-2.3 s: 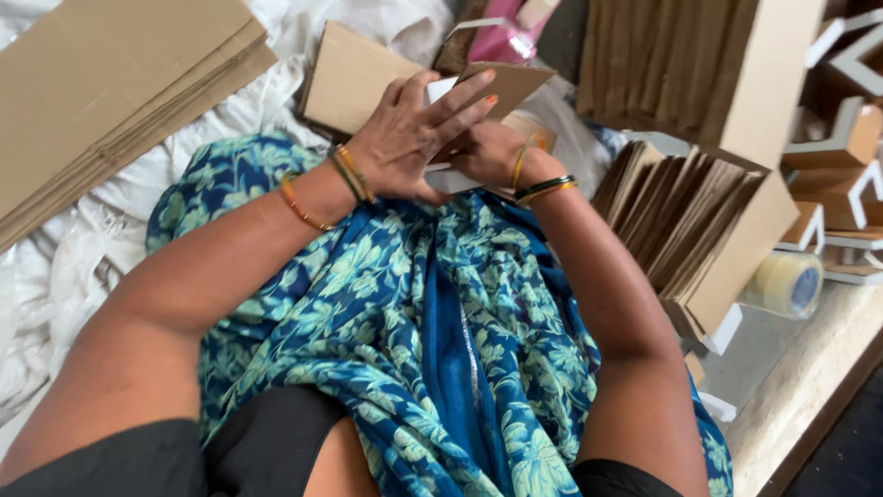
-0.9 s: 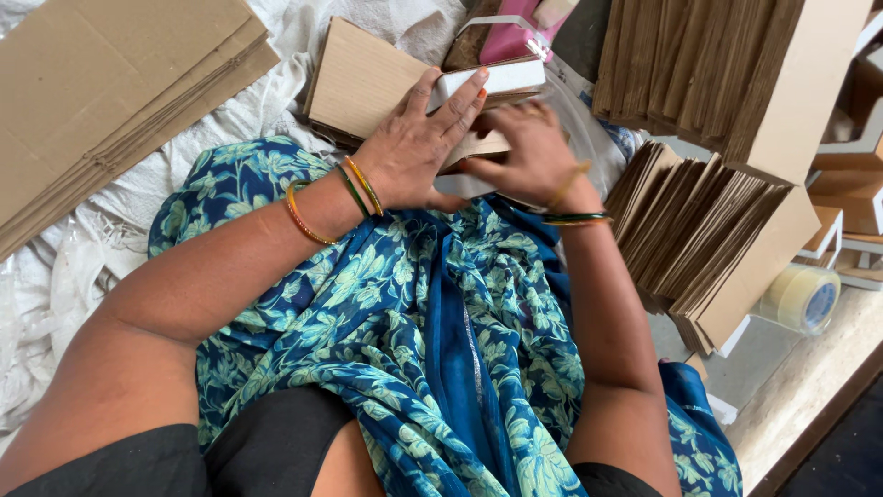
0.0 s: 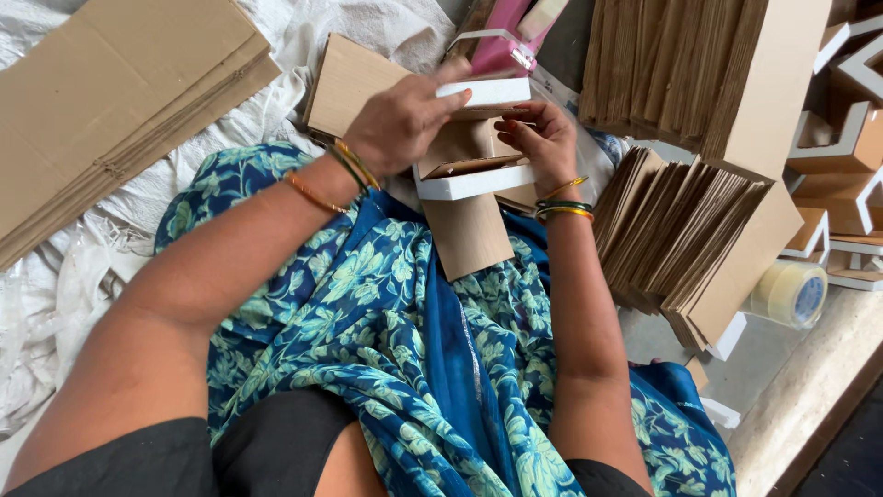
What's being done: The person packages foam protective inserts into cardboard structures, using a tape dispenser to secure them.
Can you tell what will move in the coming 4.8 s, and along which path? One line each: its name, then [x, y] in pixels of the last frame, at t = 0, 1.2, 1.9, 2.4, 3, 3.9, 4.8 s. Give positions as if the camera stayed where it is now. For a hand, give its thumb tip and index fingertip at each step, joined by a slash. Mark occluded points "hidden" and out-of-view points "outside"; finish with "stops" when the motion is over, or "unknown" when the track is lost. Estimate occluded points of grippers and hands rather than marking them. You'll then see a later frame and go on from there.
U-shaped white foam insert with cardboard lining: [472, 142] [470, 149] [465, 154] [463, 149] [457, 146] [452, 149] [451, 150]
left hand: [446, 120]/[464, 96] [465, 92]/[467, 80] [463, 90]/[474, 87] [472, 107]/[476, 84] [470, 124]/[479, 63] [472, 121]/[477, 85] [468, 125]/[475, 92]
right hand: [514, 124]/[515, 114] [525, 133]/[533, 128] [513, 137]/[525, 139] [518, 127]/[533, 123] [499, 122]/[514, 95] [512, 148]/[510, 155] [518, 67]/[508, 68]

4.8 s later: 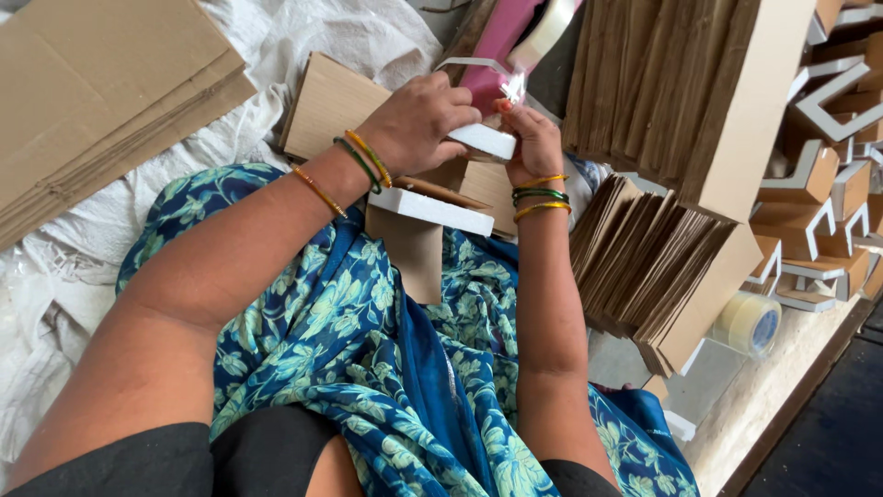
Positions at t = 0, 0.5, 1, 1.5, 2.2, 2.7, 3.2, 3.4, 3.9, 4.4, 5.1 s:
U-shaped white foam insert with cardboard lining: [441, 175] [444, 176] [441, 176] [446, 175] [466, 203] [469, 190] [468, 195] [473, 189] [465, 193] [465, 194] [456, 205]
left hand: [462, 155]/[471, 124] [464, 152]/[476, 119] [464, 150]/[477, 117] [465, 146]/[476, 113] [483, 178]/[497, 153] [516, 54]/[473, 56] [488, 169]/[485, 161] [470, 177]/[460, 123] [458, 146]/[461, 112] [492, 112]/[481, 115] [466, 137]/[451, 105]
right hand: [508, 100]/[497, 100] [502, 125]/[484, 125] [495, 166]/[513, 121] [482, 154]/[486, 131] [491, 185]/[547, 109] [489, 183]/[502, 146] [493, 182]/[508, 144] [495, 183]/[509, 146] [491, 186]/[505, 150] [485, 187]/[500, 153] [483, 203]/[495, 169]

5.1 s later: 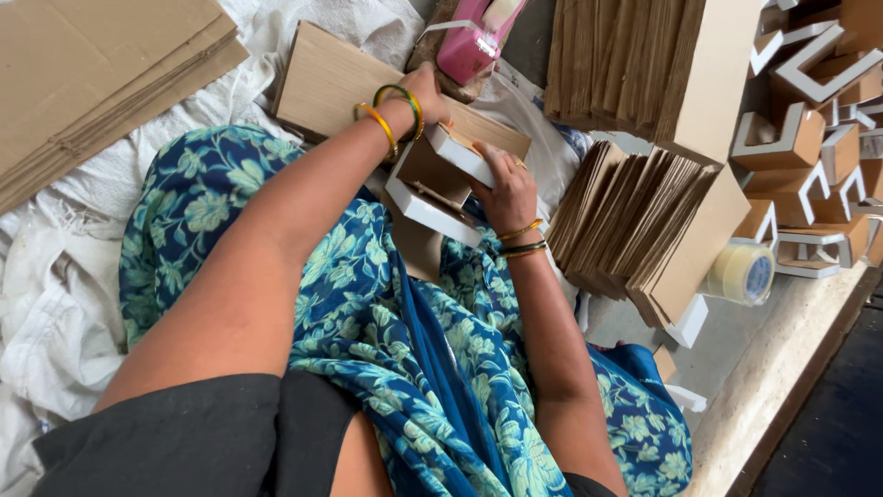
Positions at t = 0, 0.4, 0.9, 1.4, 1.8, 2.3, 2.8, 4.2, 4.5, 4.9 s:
U-shaped white foam insert with cardboard lining: [439, 181] [451, 165] [462, 137] [430, 175] [432, 156] [435, 150] [428, 137] [419, 133] [416, 134] [412, 140]
left hand: [450, 114]/[435, 82] [439, 127]/[406, 148] [469, 135]/[431, 93] [440, 159]/[453, 139] [413, 143]/[423, 108] [463, 126]/[450, 61] [439, 62]/[446, 41] [440, 96]/[436, 63] [437, 100]/[436, 67] [431, 107]/[434, 77]
right hand: [466, 178]/[476, 142] [475, 156]/[494, 130] [474, 172]/[509, 154] [465, 166]/[494, 97] [465, 152]/[469, 118] [468, 142]/[482, 108] [454, 114]/[482, 71] [464, 118]/[460, 125] [452, 111]/[455, 128] [488, 101]/[472, 78]

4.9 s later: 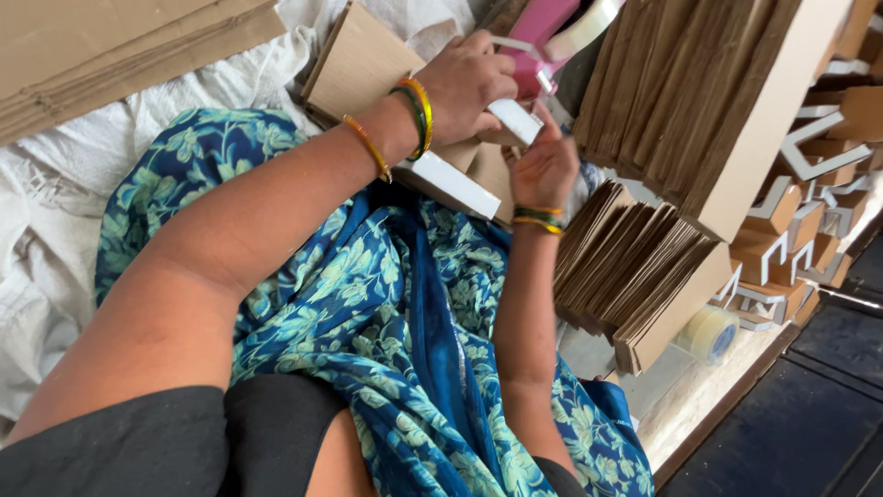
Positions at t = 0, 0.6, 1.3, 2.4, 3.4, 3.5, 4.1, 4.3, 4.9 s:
U-shaped white foam insert with cardboard lining: [466, 153] [467, 155] [465, 150] [467, 149] [484, 166] [486, 167] [495, 179] [487, 170] [489, 167]
left hand: [493, 126]/[505, 98] [499, 127]/[506, 98] [496, 125]/[505, 95] [495, 126]/[505, 96] [548, 76]/[540, 56] [556, 49]/[533, 47] [543, 152]/[539, 146] [511, 146]/[506, 136] [478, 137]/[496, 66]
right hand: [548, 132]/[536, 105] [529, 103]/[514, 97] [537, 123]/[531, 104] [478, 139]/[483, 125] [522, 168]/[544, 138] stops

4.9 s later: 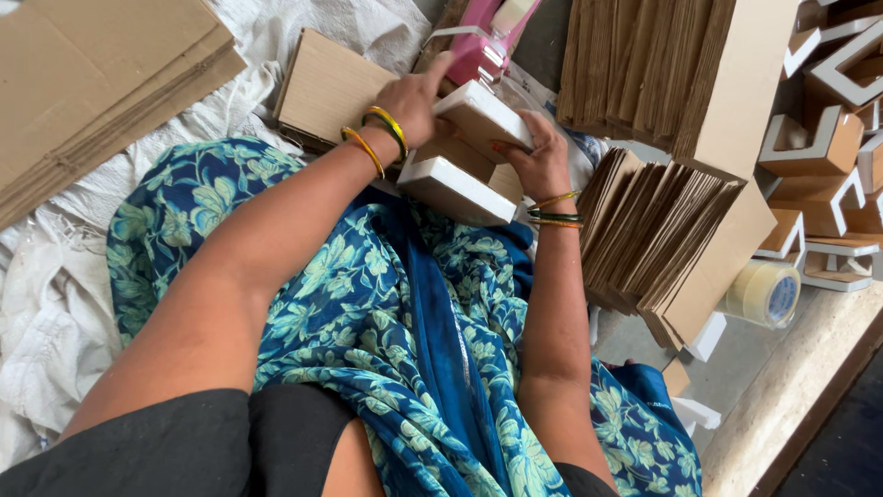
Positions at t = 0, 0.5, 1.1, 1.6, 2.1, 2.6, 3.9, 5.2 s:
U-shaped white foam insert with cardboard lining: [466, 152] [463, 149] [460, 152] [460, 164] [460, 166] [457, 163] [488, 142] [477, 127]
left hand: [452, 126]/[450, 53] [502, 66]/[489, 75] [492, 75]/[480, 69] [488, 105]/[482, 99] [454, 90]/[445, 57] [457, 126]/[469, 94] [445, 195]/[493, 108] [446, 189]/[482, 70]
right hand: [502, 147]/[511, 115] [503, 146]/[511, 111] [494, 145]/[508, 114] [489, 153]/[506, 124] [492, 159]/[508, 133] [489, 151]/[507, 123] [559, 45]/[546, 55] [511, 117]/[503, 129]

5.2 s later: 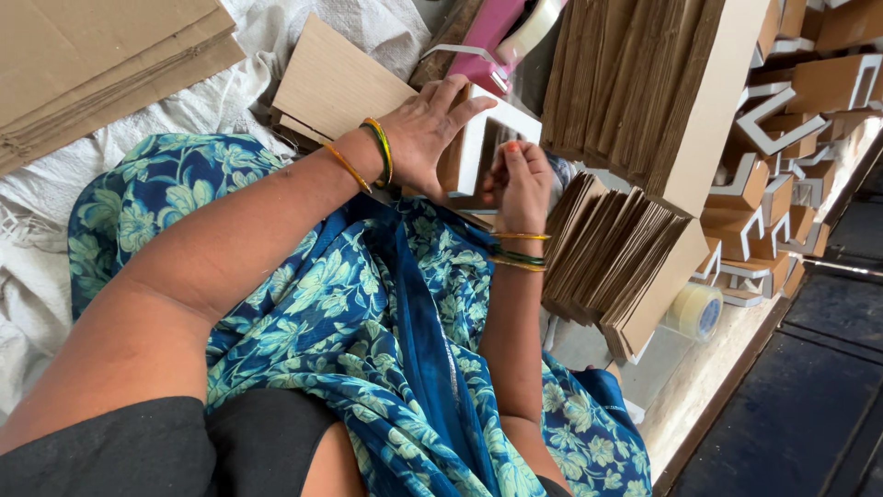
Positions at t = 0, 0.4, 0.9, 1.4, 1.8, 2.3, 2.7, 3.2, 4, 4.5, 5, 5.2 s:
U-shaped white foam insert with cardboard lining: [483, 149] [485, 151] [485, 155] [488, 163] [466, 189] [465, 190] [456, 190] [489, 209] [480, 227] [484, 224] [490, 207] [474, 205]
left hand: [445, 205]/[494, 96] [433, 196]/[494, 102] [433, 201]/[493, 104] [444, 209]/[495, 101] [445, 207]/[476, 125] [439, 207]/[468, 127] [435, 207]/[462, 130] [442, 239]/[490, 175] [425, 247]/[505, 212] [421, 240]/[508, 190] [461, 239]/[497, 147] [467, 222]/[478, 130]
right hand: [513, 141]/[504, 152] [490, 148]/[481, 147] [488, 156]/[461, 142] [471, 160]/[462, 144] [542, 157]/[537, 142] [509, 90]/[500, 108] [498, 98]/[494, 106] [546, 140]/[541, 146] [491, 200]/[486, 189] [529, 197]/[508, 192] [646, 156]/[632, 135] [600, 167]/[590, 128]

